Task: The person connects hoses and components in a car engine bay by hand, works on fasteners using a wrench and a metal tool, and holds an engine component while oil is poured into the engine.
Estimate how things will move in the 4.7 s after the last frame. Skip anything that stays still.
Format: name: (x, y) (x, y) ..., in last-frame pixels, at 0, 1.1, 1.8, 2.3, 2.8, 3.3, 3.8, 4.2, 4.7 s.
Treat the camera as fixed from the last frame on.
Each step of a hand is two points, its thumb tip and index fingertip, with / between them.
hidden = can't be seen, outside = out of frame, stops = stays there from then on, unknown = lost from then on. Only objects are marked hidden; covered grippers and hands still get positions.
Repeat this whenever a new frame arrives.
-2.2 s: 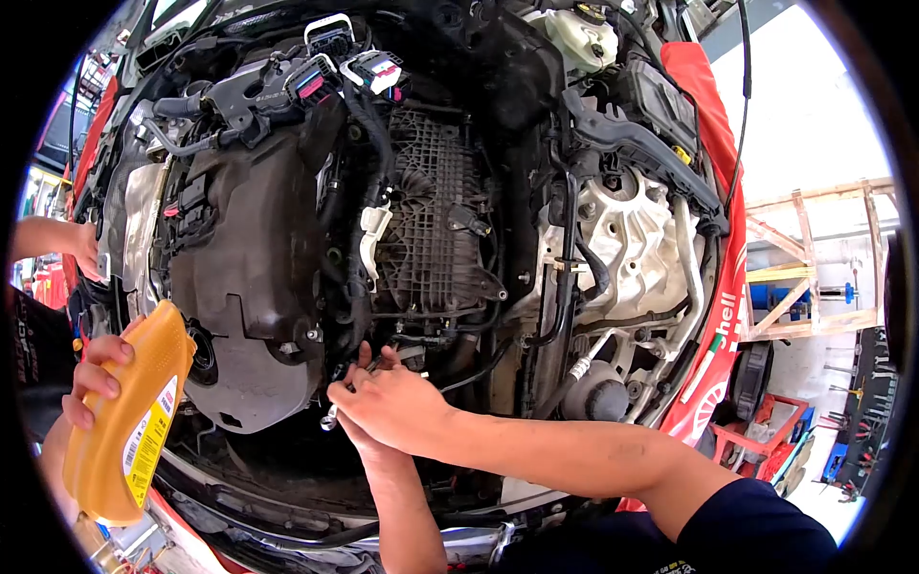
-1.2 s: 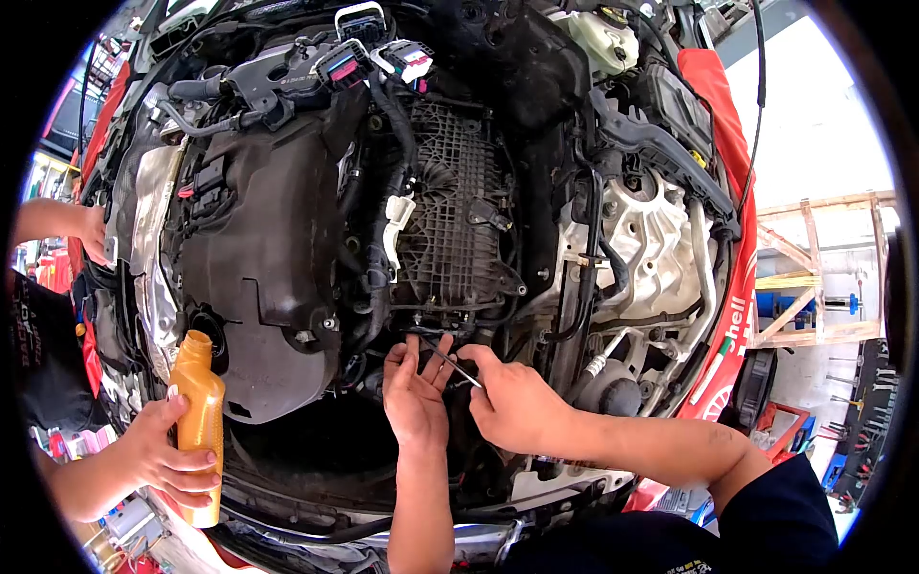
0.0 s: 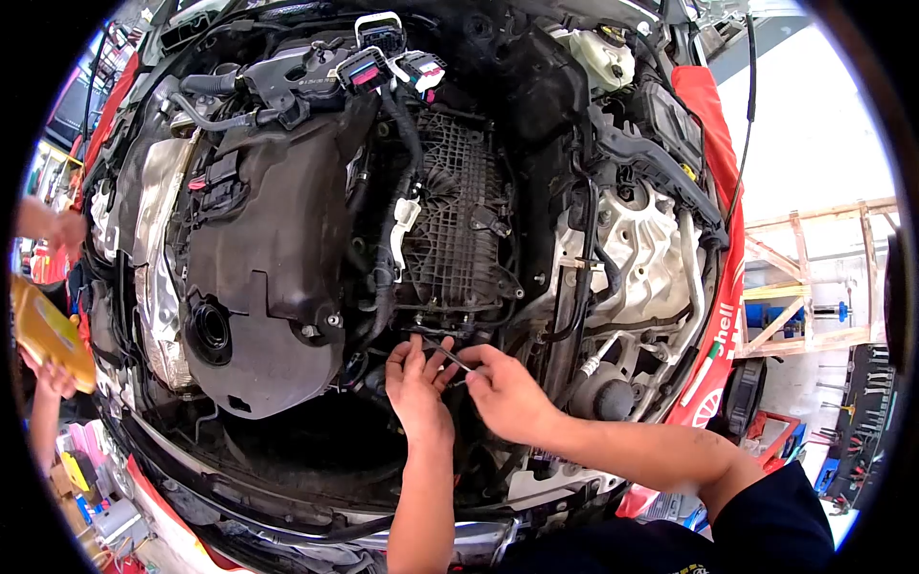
silver metal wrench: (458, 362) (404, 412) (451, 355) (455, 347) stops
left hand: (416, 348)/(411, 342) (379, 362)/(394, 348) (401, 350)/(413, 349) (402, 348)/(413, 342) (405, 346)/(414, 344) (401, 342)/(410, 345) (408, 342)/(412, 338) (396, 347)/(401, 341) (404, 348)/(403, 345)
right hand: (471, 371)/(463, 358) (391, 382)/(404, 373) (454, 365)/(450, 370) (471, 358)/(471, 364) (478, 360)/(488, 364) (487, 366)/(492, 362) (490, 373)/(495, 366) (469, 373)/(485, 370) (477, 371)/(484, 365)

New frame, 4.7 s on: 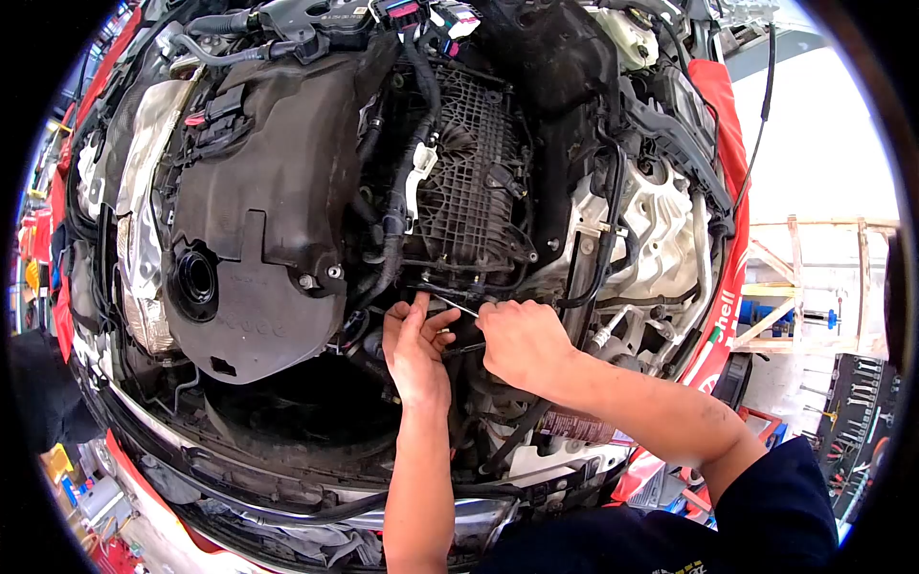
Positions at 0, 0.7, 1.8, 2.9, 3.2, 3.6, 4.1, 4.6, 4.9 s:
silver metal wrench: (461, 307) (464, 307) (465, 306) (463, 309) (456, 303) (458, 303) (462, 302) (512, 509) (593, 504)
left hand: (412, 306)/(410, 303) (417, 306)/(411, 303) (422, 311)/(408, 302) (421, 306)/(409, 301) (420, 305)/(410, 300) (423, 306)/(412, 298) (422, 308)/(409, 295) (490, 556)/(484, 538) (540, 556)/(534, 546)
right hand: (489, 336)/(496, 330) (491, 329)/(502, 328) (492, 331)/(497, 328) (473, 328)/(493, 325) (473, 324)/(493, 323) (475, 322)/(491, 321) (473, 323)/(492, 320) (553, 528)/(564, 512) (610, 518)/(612, 509)

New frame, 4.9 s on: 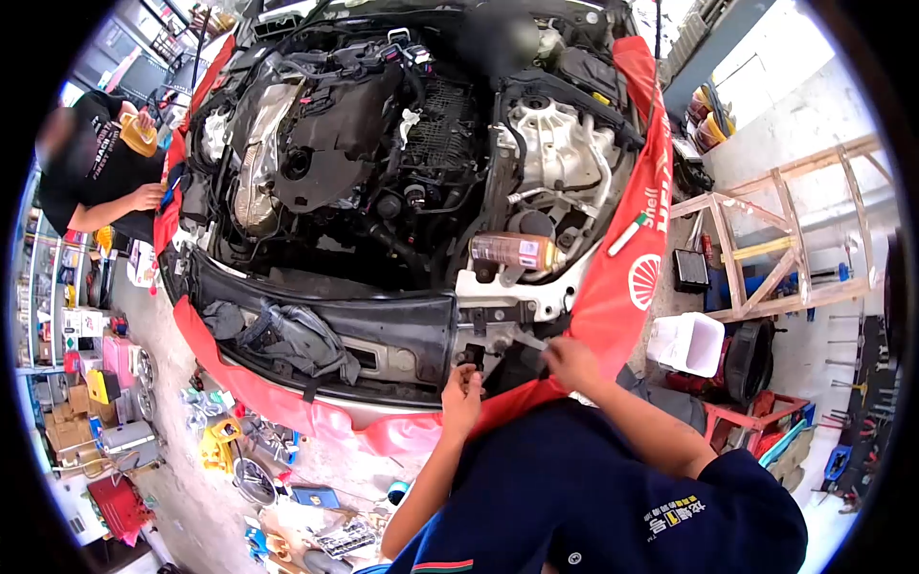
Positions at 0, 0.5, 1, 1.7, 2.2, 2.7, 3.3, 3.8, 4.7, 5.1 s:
silver metal wrench: (530, 342) (598, 282) (598, 297) stops
left hand: (475, 374)/(473, 369) (453, 402)/(449, 394) (399, 234)/(403, 234) (410, 211)/(413, 213) (411, 206)/(417, 204) stops
right hand: (545, 354)/(550, 351) (605, 305)/(612, 291) (502, 285)/(500, 278) (499, 287)/(490, 280) (498, 288)/(492, 285) (499, 287)/(492, 284) (500, 289)/(493, 285) (502, 294)/(494, 284) (501, 300)/(494, 286) (501, 302)/(493, 286)

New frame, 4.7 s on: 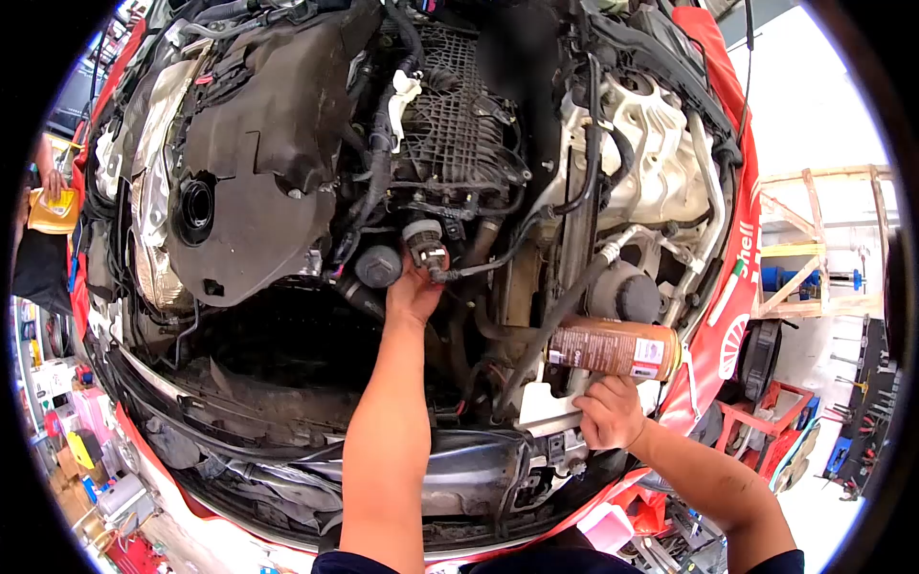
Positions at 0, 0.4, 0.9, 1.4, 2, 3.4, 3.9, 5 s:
left hand: (405, 251)/(412, 237) (409, 248)/(417, 239) (401, 231)/(412, 220) (416, 247)/(423, 237) (436, 291)/(432, 272) (446, 239)/(436, 228) (437, 235)/(430, 225) (433, 238)/(441, 234)

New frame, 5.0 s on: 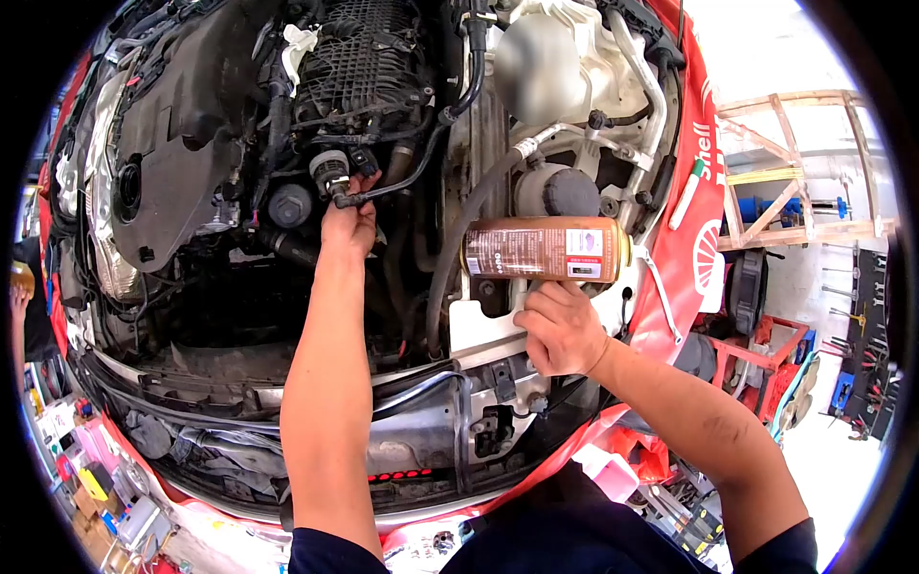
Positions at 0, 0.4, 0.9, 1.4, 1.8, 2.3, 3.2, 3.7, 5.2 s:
left hand: (349, 175)/(359, 170) (352, 178)/(356, 175) (352, 176)/(361, 176) (357, 167)/(379, 173) (355, 167)/(372, 174) (379, 250)/(367, 239) (330, 195)/(345, 203) (328, 202)/(345, 212) (324, 203)/(337, 200)

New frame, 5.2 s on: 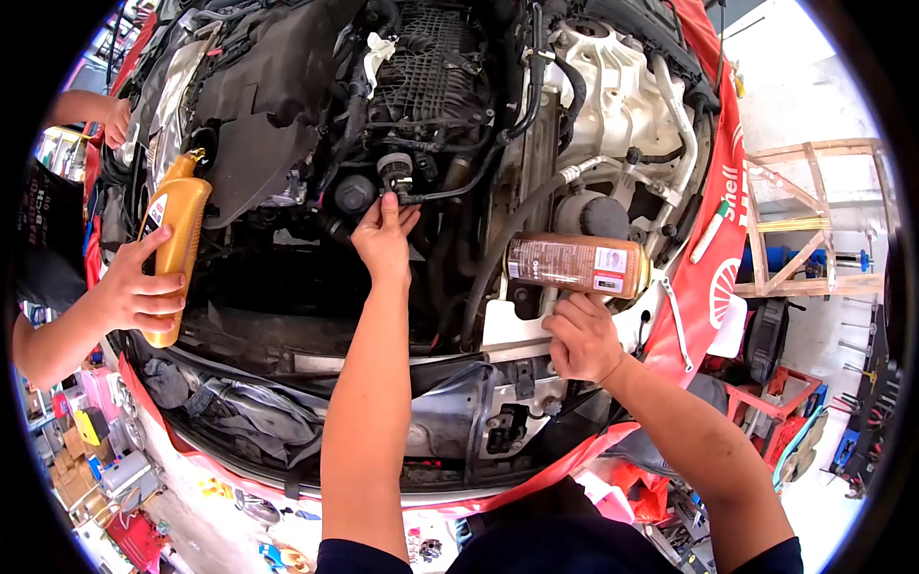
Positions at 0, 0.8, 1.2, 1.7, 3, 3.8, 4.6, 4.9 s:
left hand: (388, 196)/(398, 197) (379, 201)/(388, 198) (399, 201)/(401, 186) (389, 203)/(406, 188) (428, 197)/(421, 202) (402, 178)/(410, 168) stops

